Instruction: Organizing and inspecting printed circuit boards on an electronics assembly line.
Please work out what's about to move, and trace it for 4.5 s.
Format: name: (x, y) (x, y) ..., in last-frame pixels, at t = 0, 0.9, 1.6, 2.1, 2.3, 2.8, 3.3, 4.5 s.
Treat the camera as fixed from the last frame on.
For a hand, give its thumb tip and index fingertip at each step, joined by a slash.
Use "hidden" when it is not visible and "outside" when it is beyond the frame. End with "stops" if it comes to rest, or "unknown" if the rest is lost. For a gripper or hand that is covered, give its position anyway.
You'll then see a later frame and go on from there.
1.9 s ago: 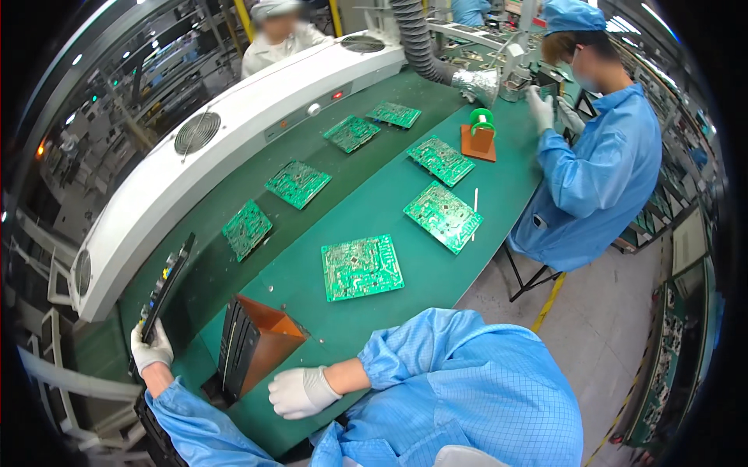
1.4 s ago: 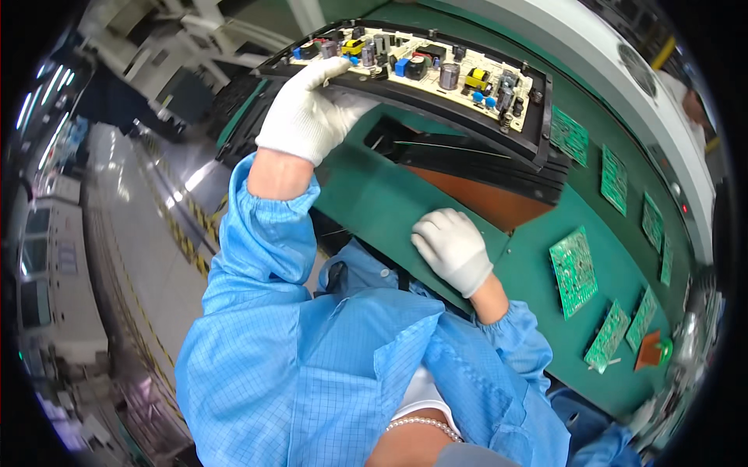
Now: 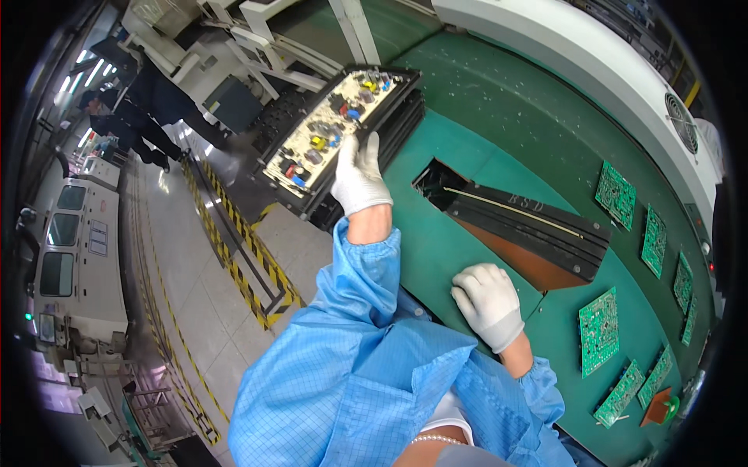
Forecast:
black PCB carrier tray: (337, 134) (344, 147) stops
left hand: (348, 139)/(346, 134) (408, 174)/(427, 184) (322, 222)/(306, 201) (286, 200)/(277, 185) stops

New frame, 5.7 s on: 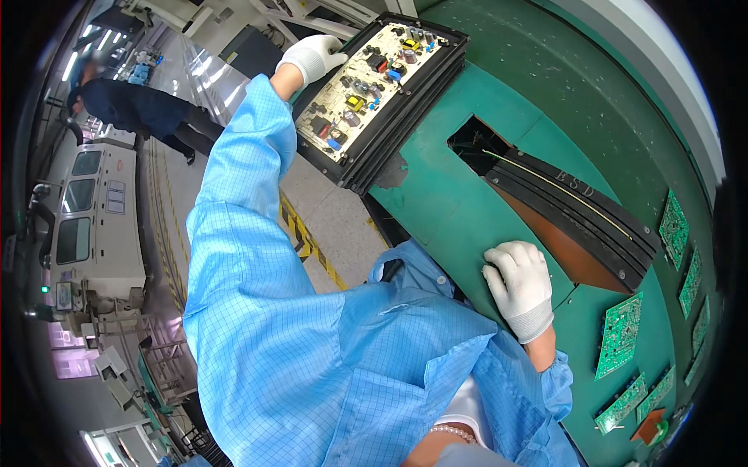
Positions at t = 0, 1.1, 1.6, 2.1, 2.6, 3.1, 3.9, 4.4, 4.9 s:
green and cream circuit board: (341, 117) (341, 117) (341, 117) (341, 117) (341, 117) (341, 117) (353, 121) (309, 94) (269, 93)
green and cream circuit board: (397, 58) (397, 58) (397, 58) (397, 58) (397, 58) (397, 58) (407, 56) (348, 14) (282, 8)
left hand: (346, 56)/(337, 48) (410, 102)/(406, 81) (450, 68)/(433, 41) (410, 15)/(410, 7) (413, 23)/(419, 18) (390, 26)/(371, 18) (418, 63)/(404, 52) (349, 10)/(343, 5) (242, 10)/(255, 4)

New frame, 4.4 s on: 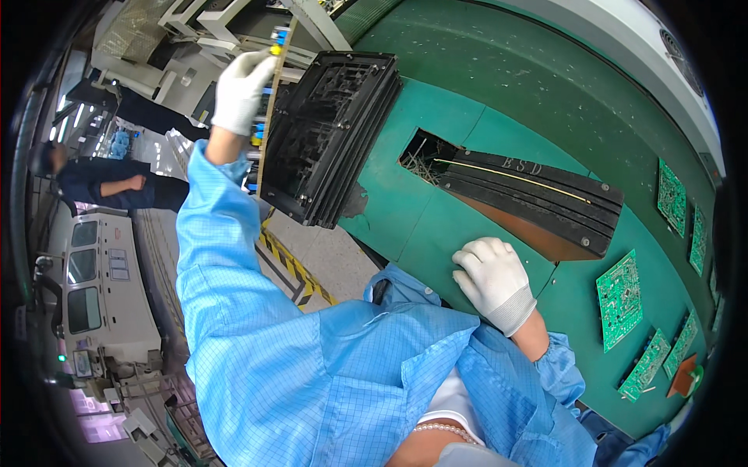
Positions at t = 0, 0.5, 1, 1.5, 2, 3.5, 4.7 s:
green and cream circuit board: (261, 146) (228, 152) (222, 160) (213, 170) (302, 212) (407, 218) (404, 222)
green and cream circuit board: (278, 64) (222, 72) (205, 82) (166, 103) (255, 83) (381, 111) (383, 111)
left hand: (275, 62)/(271, 57) (190, 81)/(200, 72) (172, 97)/(180, 82) (141, 136)/(139, 107) (202, 113)/(216, 78) (334, 114)/(352, 94) (366, 140)/(372, 102)
right hand: (460, 277)/(460, 262) (462, 273)/(461, 260) (462, 273)/(461, 260) (461, 268)/(462, 256) (416, 199)/(425, 144) (433, 181)/(424, 169) (440, 177)/(428, 166)

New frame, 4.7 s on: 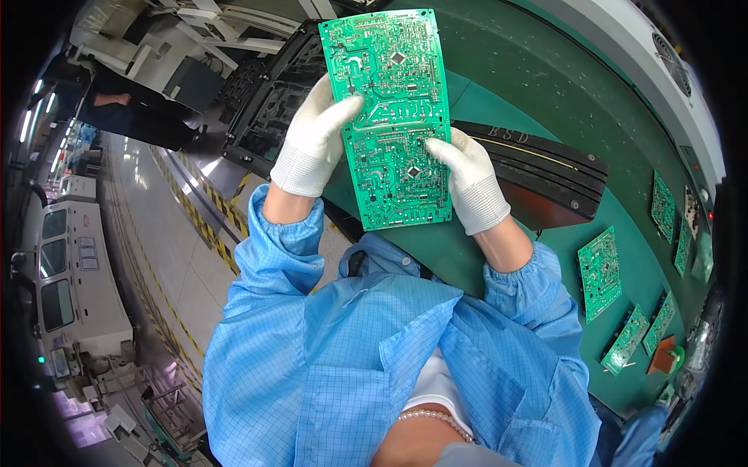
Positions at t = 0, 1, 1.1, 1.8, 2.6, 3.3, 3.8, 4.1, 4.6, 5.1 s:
green and cream circuit board: (400, 175) (401, 173) (402, 173) (405, 161) (403, 155) (402, 157) (397, 151) (395, 127) (494, 151) (511, 156)
green and cream circuit board: (383, 67) (393, 77) (394, 78) (393, 76) (396, 79) (398, 86) (404, 77) (408, 70) (506, 129) (526, 122)
left hand: (358, 98)/(363, 66) (377, 104)/(389, 92) (377, 104)/(389, 92) (373, 92)/(389, 85) (367, 86)/(383, 82) (366, 88)/(392, 80) (369, 82)/(394, 72) (376, 75)/(382, 58) (436, 131)/(453, 99) (457, 125)/(482, 82)
right hand: (427, 143)/(414, 132) (445, 127)/(422, 123) (445, 127)/(422, 123) (446, 118)/(437, 104) (606, 99)/(579, 59) (616, 97)/(588, 59) (618, 99)/(589, 61) (687, 152)/(660, 76) unknown

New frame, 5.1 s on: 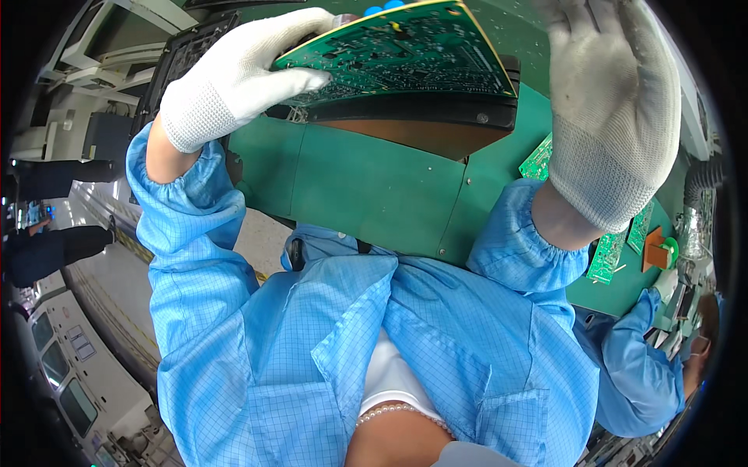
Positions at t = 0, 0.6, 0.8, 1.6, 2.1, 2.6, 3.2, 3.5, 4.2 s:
green and cream circuit board: (392, 88) (374, 119) (330, 148) (298, 26) (332, 48) (332, 109) outside outside (376, 21)
green and cream circuit board: (397, 44) (428, 132) (397, 197) (375, 19) (405, 25) (412, 95) outside outside (536, 25)
left hand: (314, 80)/(334, 23) (332, 141)/(344, 100) (311, 177)/(321, 142) (281, 84)/(301, 71) (305, 134)/(315, 124) (205, 160)/(192, 147) outside outside (333, 12)/(342, 11)

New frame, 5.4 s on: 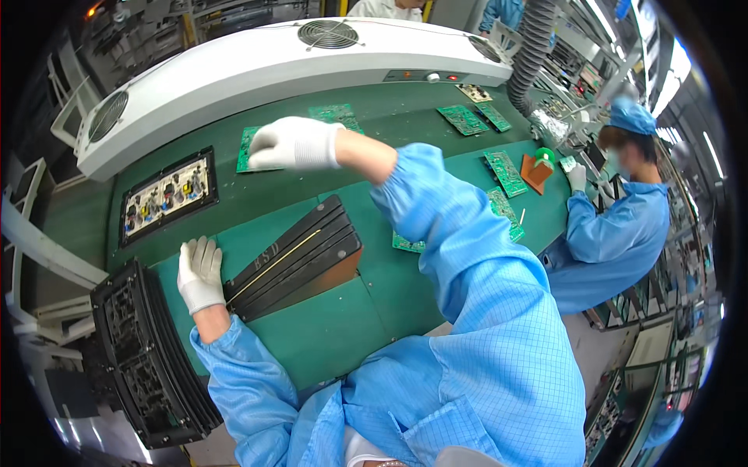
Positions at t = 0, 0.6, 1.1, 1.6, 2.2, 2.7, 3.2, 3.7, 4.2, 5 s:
green and cream circuit board: (255, 149) (278, 146) stops
black carrier tray with cream circuit panel: (167, 195) (171, 193) (165, 192) (172, 181) (187, 286) (132, 367) (134, 361) (136, 366) (135, 365) (133, 373)
left hand: (179, 246)/(195, 239) (158, 215)/(175, 217) (160, 198)/(169, 193) (168, 194)/(165, 190) (147, 325)/(153, 321) (109, 396)/(108, 389) (116, 397)/(109, 387) (113, 402)/(107, 396) (114, 406)/(108, 398) (91, 414)/(87, 407)
right hand: (253, 169)/(261, 158) (278, 258)/(292, 236) (279, 254)/(287, 241) (288, 251)/(299, 235) (296, 240)/(291, 210) (295, 236)/(292, 208) (296, 238)/(290, 211) (297, 239)/(290, 213) (297, 240)/(290, 212) (294, 234)/(290, 209)

